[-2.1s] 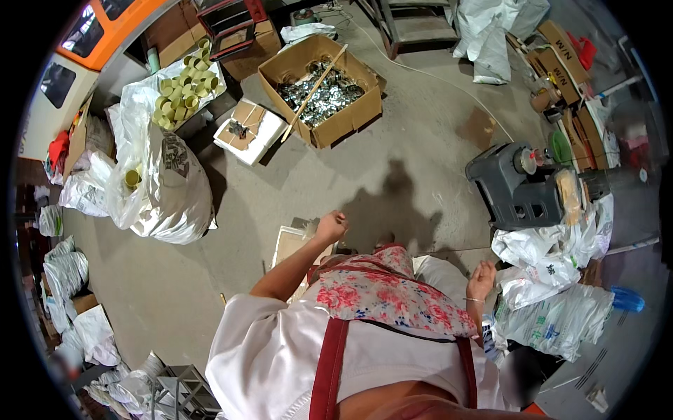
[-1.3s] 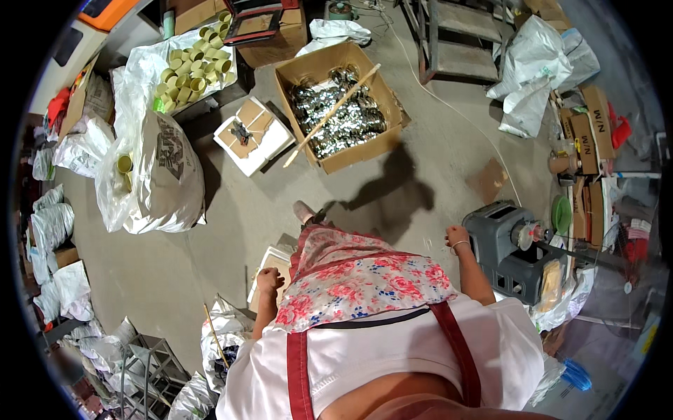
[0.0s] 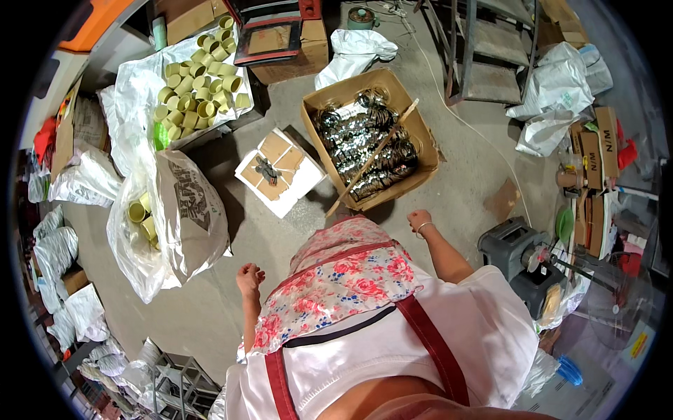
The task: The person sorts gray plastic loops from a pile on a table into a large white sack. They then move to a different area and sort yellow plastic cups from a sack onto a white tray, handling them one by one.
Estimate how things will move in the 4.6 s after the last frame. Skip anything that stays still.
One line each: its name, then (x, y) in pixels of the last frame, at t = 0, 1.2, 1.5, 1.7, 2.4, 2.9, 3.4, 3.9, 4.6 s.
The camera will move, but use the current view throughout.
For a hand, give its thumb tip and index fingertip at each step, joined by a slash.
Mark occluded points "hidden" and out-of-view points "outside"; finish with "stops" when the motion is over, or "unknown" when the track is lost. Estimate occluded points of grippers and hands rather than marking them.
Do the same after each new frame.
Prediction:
left hand: (254, 265)/(254, 265) (360, 244)/(357, 243) (398, 215)/(395, 217) (402, 202)/(399, 204) (429, 106)/(424, 109) (425, 89)/(422, 94) (437, 74)/(436, 78) (406, 42)/(396, 33) (362, 77)/(363, 77)
right hand: (408, 215)/(409, 219) (495, 240)/(493, 246) (516, 215)/(513, 222) (515, 200)/(514, 203) (505, 80)/(504, 84) (487, 71)/(492, 76) (458, 42)/(461, 45) (455, 45)/(458, 50) (382, 36)/(380, 35)

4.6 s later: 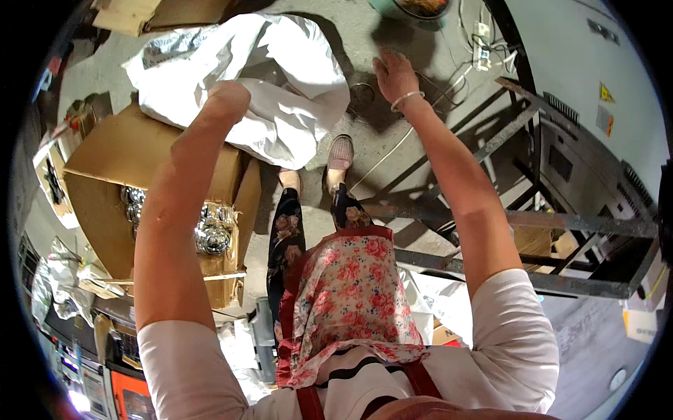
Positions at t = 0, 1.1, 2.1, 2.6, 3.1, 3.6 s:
green electric pot with glass lid: (412, 8) outside outside stops
left hand: (231, 111)/(240, 104) (231, 108)/(239, 99) (272, 119)/(280, 101) (308, 331)/(306, 327) (255, 373)/(262, 369) (215, 380)/(212, 377)
right hand: (376, 62)/(380, 55) (383, 10)/(411, 27) (380, 120)/(389, 122) (399, 210)/(400, 208) (377, 260)/(380, 258) (243, 319)/(252, 311)

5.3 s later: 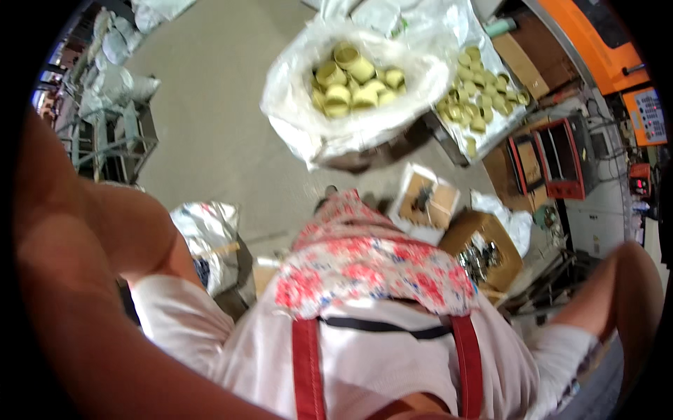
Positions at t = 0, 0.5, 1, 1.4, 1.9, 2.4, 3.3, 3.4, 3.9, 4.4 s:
large white sack with clear plastic liner: (354, 92) (354, 92) (354, 92) (358, 113) (349, 83) (354, 80) (411, 80) stops

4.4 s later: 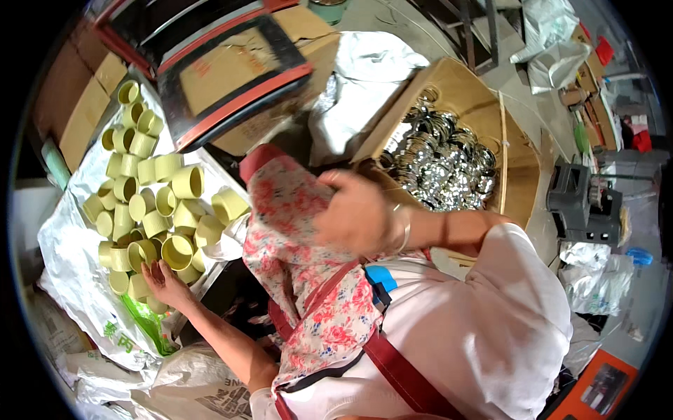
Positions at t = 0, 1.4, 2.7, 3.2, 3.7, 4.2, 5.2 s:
bunch of shiny metal rings: hidden (433, 131) outside outside outside outside outside
left hand: (159, 262)/(143, 262) (206, 291)/(186, 287) (188, 236)/(167, 227) (191, 245)/(170, 234) (192, 247)/(172, 238) stops
right hand: (332, 222)/(331, 219) (436, 138)/(439, 133) outside outside outside outside outside

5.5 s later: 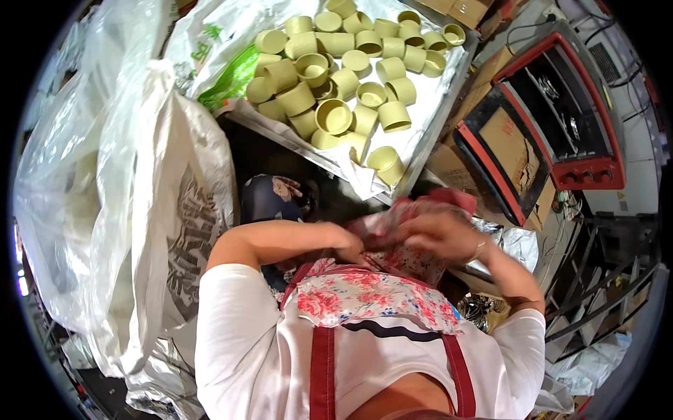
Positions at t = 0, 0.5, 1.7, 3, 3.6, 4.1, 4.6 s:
yellow ribbed plastic cup: hidden hidden hidden (322, 46) (356, 52) (356, 52) hidden
yellow ribbed plastic cup: hidden hidden hidden (403, 31) (403, 31) (412, 52) (394, 60)
left hand: (370, 258)/(365, 252) (358, 230)/(365, 207) (297, 64)/(298, 65) (325, 39)/(317, 41) (344, 41)/(340, 28) (366, 40)/(347, 28) (347, 45)/(337, 28)
right hand: (421, 237)/(412, 230) (374, 250)/(378, 243) (356, 62)/(363, 47) (394, 52)/(399, 44) (405, 63)/(415, 61) (422, 66)/(428, 68) (414, 72)/(416, 74)

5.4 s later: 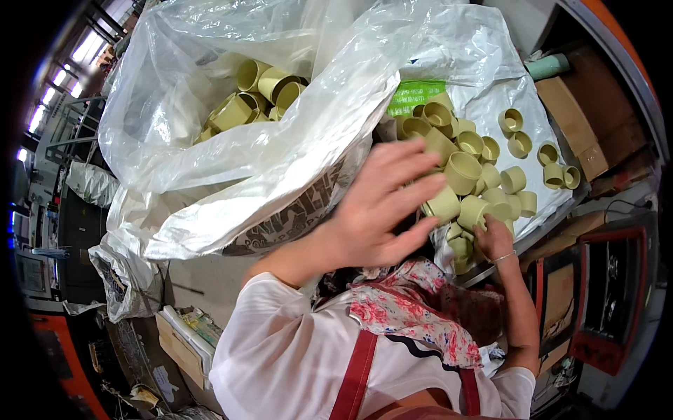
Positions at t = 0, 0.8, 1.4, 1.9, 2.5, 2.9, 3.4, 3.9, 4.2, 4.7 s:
yellow ribbed plastic cup: hidden hidden (450, 201) (442, 195) (421, 190) (478, 239) (449, 268) (462, 243) (454, 236) (466, 253)
left hand: (433, 221)/(444, 181) (377, 290)/(397, 252) (430, 223)/(449, 213) (443, 196)/(456, 177) (425, 200)/(434, 172) (472, 251)/(484, 208) (453, 233)/(458, 238) (454, 218)/(459, 220) (448, 220)/(453, 222) (463, 237)/(457, 242)
right hand: (481, 231)/(489, 219) (430, 286)/(433, 286) (439, 340)/(443, 341) (458, 347)/(462, 347) (464, 339)/(470, 336) (487, 292)/(489, 285) (486, 285)/(484, 274) (476, 269)/(468, 261) (452, 258)/(444, 258) (454, 264)/(448, 265)

